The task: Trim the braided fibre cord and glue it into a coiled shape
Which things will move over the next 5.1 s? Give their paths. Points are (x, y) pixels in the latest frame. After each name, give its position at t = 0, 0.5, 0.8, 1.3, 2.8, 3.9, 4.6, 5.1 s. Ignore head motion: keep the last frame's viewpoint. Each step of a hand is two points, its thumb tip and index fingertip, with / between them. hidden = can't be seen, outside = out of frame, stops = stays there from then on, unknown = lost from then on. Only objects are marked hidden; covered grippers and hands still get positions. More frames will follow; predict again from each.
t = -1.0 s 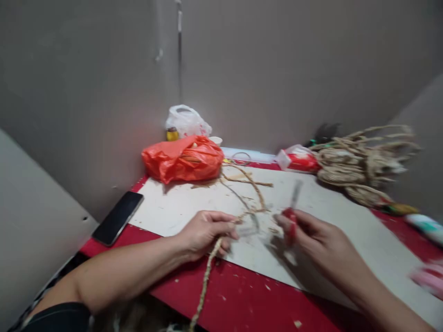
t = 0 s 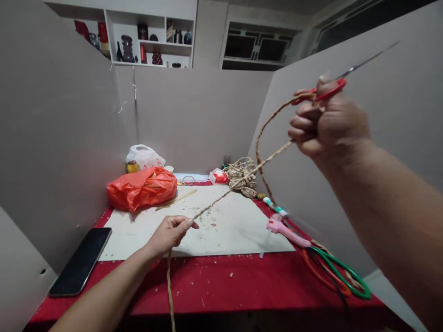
braided fibre cord: (232, 190) (271, 155) (232, 202) (200, 210) (177, 190) (178, 199) (191, 205) (196, 208)
small red-handled scissors: (339, 81) outside (282, 117) (213, 193) (238, 202) stops
left hand: (193, 219)/(197, 230) (147, 186)/(144, 195) (172, 187)/(173, 193) (166, 169)/(169, 171) (177, 171)/(173, 173) (187, 177)/(183, 180) (196, 181)/(195, 187) (204, 190)/(209, 185)
right hand: (320, 88)/(299, 104) outside/(395, 94) (278, 109)/(272, 125) (210, 195)/(207, 199) (189, 216)/(192, 204) outside/(121, 308) (202, 201)/(198, 203) (208, 194)/(210, 199)

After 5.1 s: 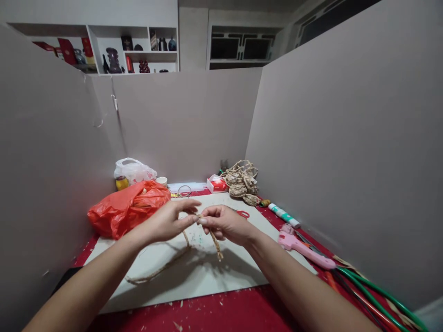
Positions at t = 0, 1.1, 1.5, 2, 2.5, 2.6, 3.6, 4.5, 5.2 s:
braided fibre cord: (187, 240) (211, 212) (213, 214) (213, 212) (213, 213) (213, 214) (215, 223) (214, 219) (214, 216)
left hand: (195, 215)/(202, 207) (209, 215)/(212, 215) (215, 220)/(217, 213) (212, 218)/(216, 210) (212, 220)/(215, 211) (213, 220)/(214, 212) (208, 227)/(216, 224) (214, 216)/(214, 218) (210, 220)/(216, 212)
right hand: (200, 219)/(204, 224) (215, 209)/(216, 215) (218, 206)/(218, 212) (219, 205)/(219, 207) (217, 211)/(215, 210) (217, 211)/(216, 211) (220, 224)/(216, 226) (220, 222)/(223, 228) (214, 212)/(219, 219)

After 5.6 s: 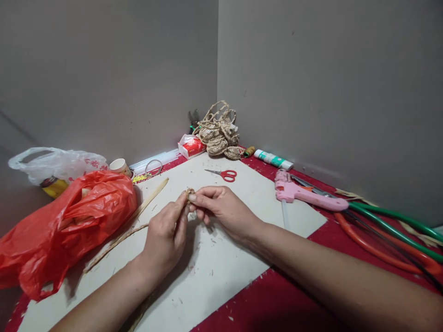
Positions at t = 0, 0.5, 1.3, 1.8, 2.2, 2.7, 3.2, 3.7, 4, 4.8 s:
braided fibre cord: (190, 196) (190, 200) (193, 208) (190, 207) (189, 200) (192, 196) (192, 204) (189, 200) (189, 200) (193, 216)
left hand: (187, 215)/(193, 192) (188, 208)/(193, 195) (184, 212)/(194, 210) (186, 207)/(187, 203) (182, 201)/(185, 195) (190, 210)/(191, 186) (190, 209)/(187, 192) (187, 204)/(187, 198) (187, 204)/(188, 200) (191, 216)/(195, 214)
right hand: (187, 196)/(192, 209) (190, 191)/(192, 204) (194, 209)/(188, 204) (191, 211)/(194, 223) (188, 204)/(198, 217) (186, 198)/(192, 214) (191, 188)/(194, 209) (195, 185)/(197, 206) (194, 186)/(196, 199) (197, 221)/(203, 232)

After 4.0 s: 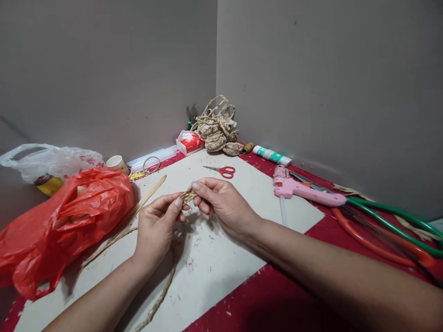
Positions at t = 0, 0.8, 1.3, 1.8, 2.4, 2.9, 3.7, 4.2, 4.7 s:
braided fibre cord: (187, 197) (191, 213) (192, 196) (192, 193) (191, 191) (195, 213) (191, 199) (191, 194) (188, 195)
left hand: (185, 201)/(186, 197) (189, 214)/(192, 211) (179, 200)/(180, 192) (186, 209)/(191, 193) (182, 207)/(184, 185) (184, 217)/(200, 200) (178, 201)/(181, 185) (190, 212)/(187, 187) (181, 205)/(185, 186)
right hand: (192, 183)/(193, 196) (195, 219)/(201, 229) (190, 198)/(199, 212) (187, 190)/(190, 202) (187, 190)/(193, 202) (199, 208)/(195, 208) (188, 201)/(198, 210) (187, 192)/(193, 204) (190, 193)/(189, 192)

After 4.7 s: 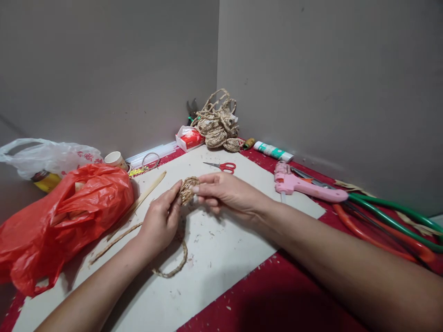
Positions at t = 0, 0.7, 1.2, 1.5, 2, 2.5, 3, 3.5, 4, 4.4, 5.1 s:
braided fibre cord: (188, 191) (190, 221) (191, 196) (190, 192) (192, 189) (192, 189) (192, 189) (196, 204) (194, 201) (196, 195) (193, 196)
left hand: (181, 201)/(185, 182) (187, 218)/(199, 209) (175, 197)/(180, 179) (179, 201)/(183, 181) (186, 198)/(192, 186) (188, 198)/(195, 192) (193, 202)/(196, 192) (182, 211)/(192, 199) (185, 200)/(187, 192) (179, 195)/(183, 190) (179, 198)/(183, 198)
right hand: (190, 189)/(189, 188) (200, 219)/(205, 226) (186, 197)/(196, 206) (185, 191)/(188, 197) (189, 183)/(194, 193) (188, 186)/(194, 194) (189, 183)/(197, 196) (197, 204)/(190, 189) (188, 207)/(195, 215) (186, 198)/(195, 206) (183, 197)/(184, 205)

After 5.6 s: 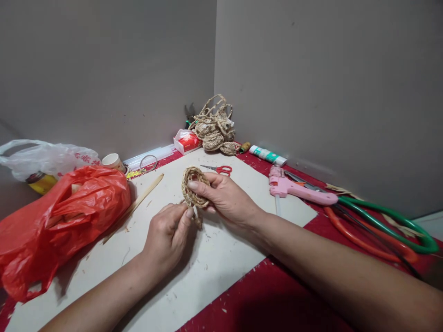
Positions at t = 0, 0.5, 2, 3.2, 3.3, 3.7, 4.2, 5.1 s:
braided fibre cord: (195, 187) (196, 189) (181, 209) (196, 202) (195, 213) (167, 241) (174, 317) (187, 276)
left hand: (192, 213)/(198, 221) (184, 202)/(187, 193) (183, 202)/(185, 206) (164, 203)/(173, 209) (145, 207)/(155, 215) (33, 277)/(58, 277) (158, 318)/(155, 266) (134, 280)/(136, 254)
right hand: (187, 183)/(194, 194) (184, 196)/(187, 198) (187, 220)/(193, 225) (187, 193)/(182, 184) (190, 214)/(178, 198) (180, 267)/(162, 234) outside/(146, 297) (174, 279)/(166, 263)

